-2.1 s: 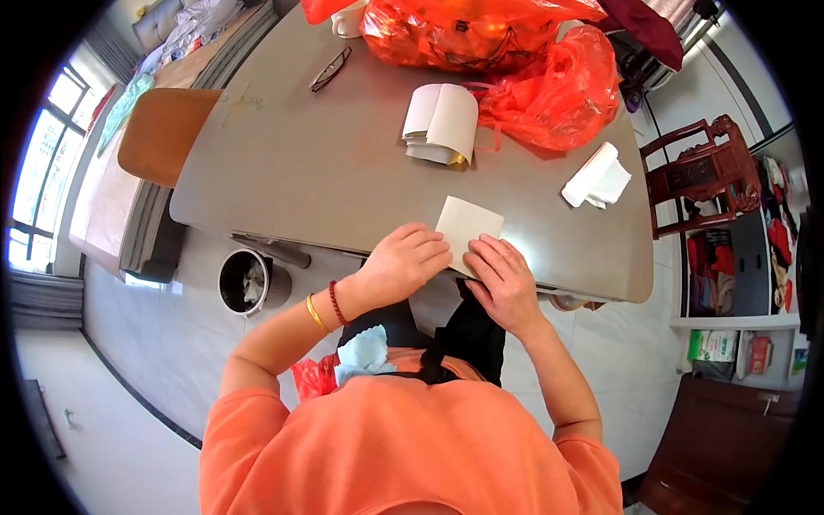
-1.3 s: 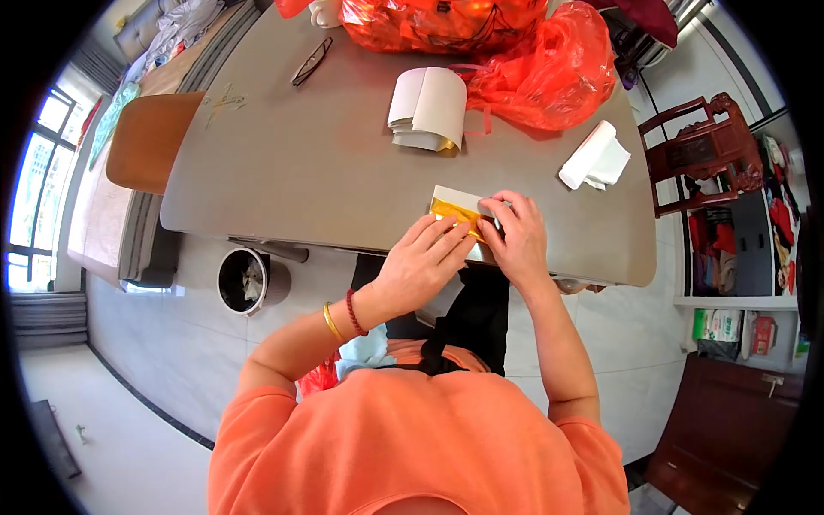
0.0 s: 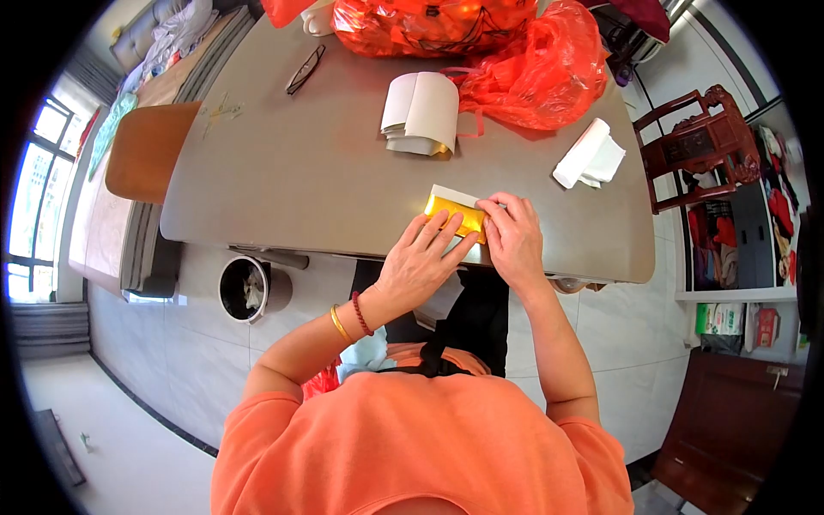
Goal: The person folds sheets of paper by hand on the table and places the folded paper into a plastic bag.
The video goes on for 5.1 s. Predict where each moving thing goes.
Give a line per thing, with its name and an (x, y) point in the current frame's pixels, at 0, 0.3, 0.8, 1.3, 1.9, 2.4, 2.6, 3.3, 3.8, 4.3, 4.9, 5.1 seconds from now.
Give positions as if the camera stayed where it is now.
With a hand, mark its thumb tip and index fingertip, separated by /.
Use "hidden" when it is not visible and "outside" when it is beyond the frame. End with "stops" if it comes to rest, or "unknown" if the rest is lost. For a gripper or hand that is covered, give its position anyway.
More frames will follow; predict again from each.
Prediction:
gold foil paper sheet with white back: (457, 215) (458, 215) (458, 216) (461, 216) (471, 248) (478, 245) (462, 236) (456, 236) stops
left hand: (452, 265)/(474, 233) (450, 264)/(473, 233) (421, 264)/(431, 223) (452, 279)/(467, 242) (425, 272)/(424, 233) (461, 273)/(466, 252) (446, 262)/(449, 244) (442, 262)/(446, 239) (443, 255)/(444, 231) (443, 239)/(436, 227) (439, 230)/(434, 221) (441, 230)/(436, 218)
right hand: (489, 219)/(482, 205) (488, 232)/(485, 210) (466, 269)/(470, 237) (480, 277)/(475, 251) (484, 273)/(483, 260) (482, 274)/(464, 278) (495, 279)/(497, 268) (475, 264)/(474, 240) (475, 258)/(475, 236) (474, 244)/(477, 231) (473, 230)/(479, 226) (475, 228)/(481, 224)

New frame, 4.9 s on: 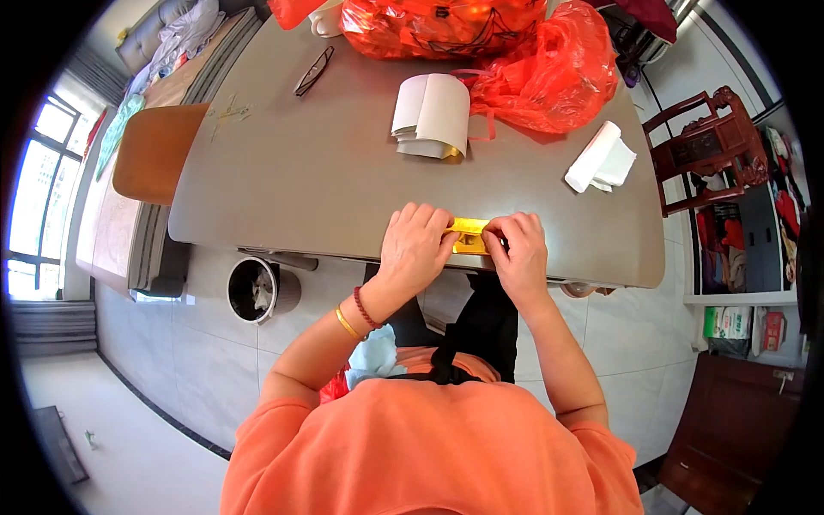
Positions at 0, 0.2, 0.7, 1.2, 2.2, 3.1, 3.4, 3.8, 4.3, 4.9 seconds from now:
gold foil paper sheet with white back: (469, 236) (467, 235) (473, 233) (466, 233) (467, 231) (490, 250) (469, 251) (460, 235) (454, 235) (452, 234)
left hand: (451, 234)/(446, 225) (452, 234)/(448, 223) (467, 282)/(468, 230) (449, 277)/(452, 228) (459, 281)/(468, 233) (468, 263)/(468, 209) (465, 241)/(493, 218) (444, 274)/(464, 255) (431, 274)/(462, 255) (439, 278)/(464, 254)
right hand: (485, 235)/(490, 231) (487, 232)/(492, 229) (489, 243)/(496, 219) (487, 274)/(485, 235) (489, 269)/(486, 233) (467, 280)/(466, 258) (497, 288)/(498, 272) (481, 273)/(477, 258) (477, 249)/(484, 244) (475, 244)/(482, 239)

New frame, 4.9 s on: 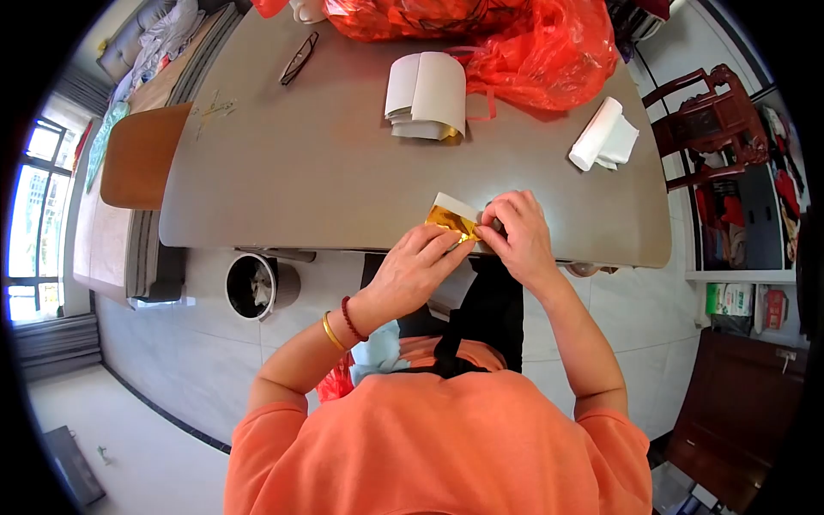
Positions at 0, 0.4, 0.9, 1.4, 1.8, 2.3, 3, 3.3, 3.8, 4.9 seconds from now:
gold foil paper sheet with white back: (456, 219) (467, 222) (470, 221) (467, 223) (466, 225) (465, 228) (466, 225) (467, 223) (467, 221) (470, 254)
left hand: (444, 266)/(470, 240) (442, 265)/(475, 239) (450, 265)/(478, 239) (444, 266)/(470, 242) (446, 262)/(470, 239) (412, 259)/(433, 237) (440, 238)/(439, 229) (441, 235)/(437, 228) (442, 228)/(439, 214) (441, 263)/(447, 246)
right hand: (479, 229)/(487, 223) (500, 246)/(491, 232) (513, 251)/(504, 230) (511, 249)/(502, 233) (516, 242)/(508, 225) (484, 264)/(470, 239) (480, 266)/(466, 240) (476, 268)/(459, 242) (476, 265)/(460, 242) (488, 252)/(478, 237)

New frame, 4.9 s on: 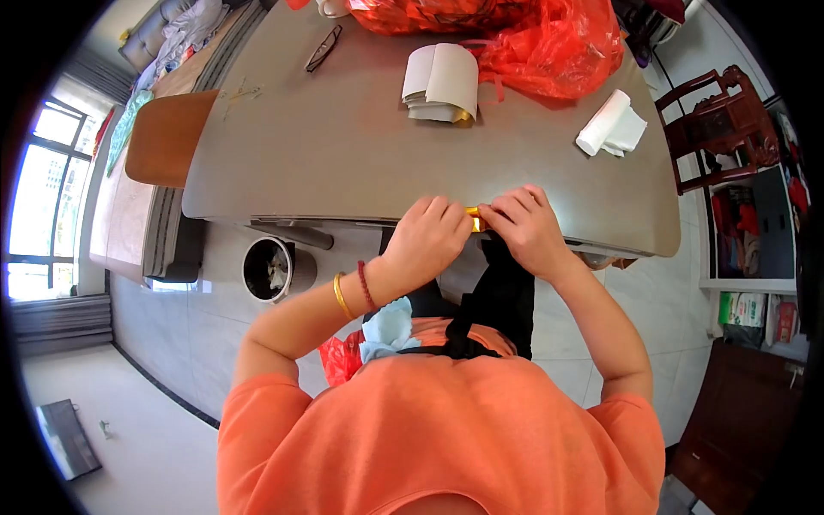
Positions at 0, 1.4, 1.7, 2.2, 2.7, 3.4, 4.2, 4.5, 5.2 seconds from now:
gold foil paper sheet with white back: (475, 219) (502, 220) (500, 212) (493, 216) (481, 216) outside hidden hidden hidden
left hand: (450, 234)/(456, 218) (485, 221)/(474, 219) (482, 220)/(480, 194) (474, 226)/(495, 211) (459, 202)/(468, 179) (356, 154)/(360, 144) (365, 155)/(370, 148) (366, 155)/(370, 149) (370, 159)/(371, 149)
right hand: (495, 225)/(485, 209) (517, 225)/(520, 215) (516, 222)/(526, 228) (509, 219)/(519, 229) (501, 214)/(515, 226) outside (449, 102)/(450, 88) (457, 110)/(454, 89) (449, 97)/(448, 90)

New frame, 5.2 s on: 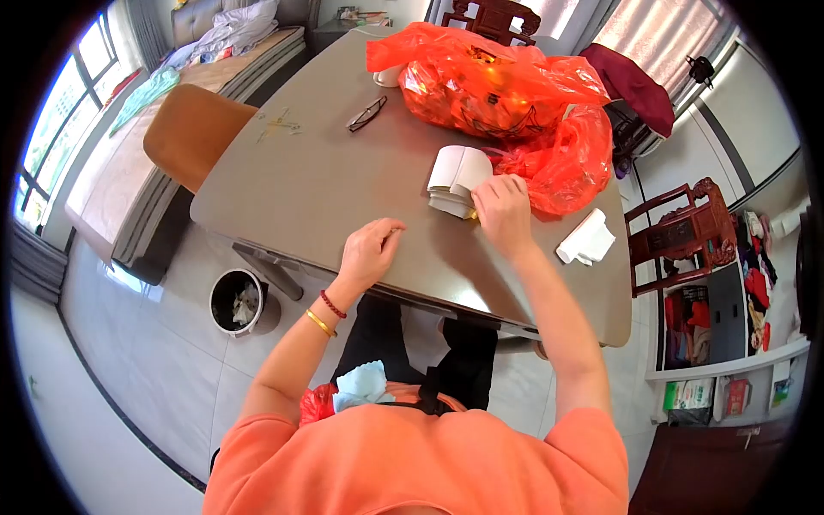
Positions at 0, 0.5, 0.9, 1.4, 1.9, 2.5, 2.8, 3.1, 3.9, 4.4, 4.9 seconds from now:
gold foil paper sheet with white back: (474, 167) (463, 275) (463, 275) (467, 266) (461, 266) (462, 266) (463, 261) (464, 262) (466, 261) (472, 286) (500, 288)
left hand: (397, 233)/(400, 224) (434, 299)/(443, 287) (443, 293)/(446, 285) (455, 289)/(469, 268) (456, 314)/(474, 278) (455, 315)/(473, 280) (453, 315)/(469, 281) (430, 305)/(442, 265) (450, 314)/(464, 277) (423, 303)/(424, 265) (477, 313)/(490, 297)
right hand: (474, 200)/(475, 194) (469, 307)/(467, 292) (479, 303)/(480, 294) (477, 276)/(480, 266) (487, 267)/(484, 259) (491, 267)/(485, 258) (474, 298)/(477, 271) (466, 319)/(469, 285) (479, 313)/(479, 288) (477, 312)/(480, 300) (494, 303)/(479, 303)

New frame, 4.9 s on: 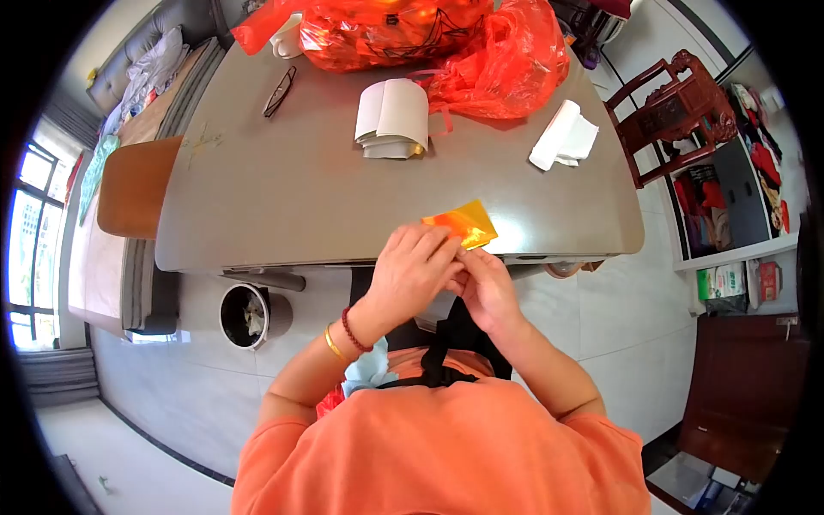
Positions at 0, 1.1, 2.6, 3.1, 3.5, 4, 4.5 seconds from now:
gold foil paper sheet with white back: (462, 227) (434, 232) (438, 226) (433, 225) (413, 220) stops
left hand: (446, 262)/(453, 240) (425, 259)/(423, 234) (424, 227)/(418, 212) (434, 265)/(428, 220) (418, 263)/(417, 218) (405, 268)/(397, 222) (411, 266)/(401, 217)
right hand: (464, 245)/(448, 249) (453, 258)/(450, 232) (454, 226)/(458, 217) (462, 258)/(456, 223) (436, 268)/(429, 224) (433, 264)/(420, 224) (450, 259)/(440, 217)

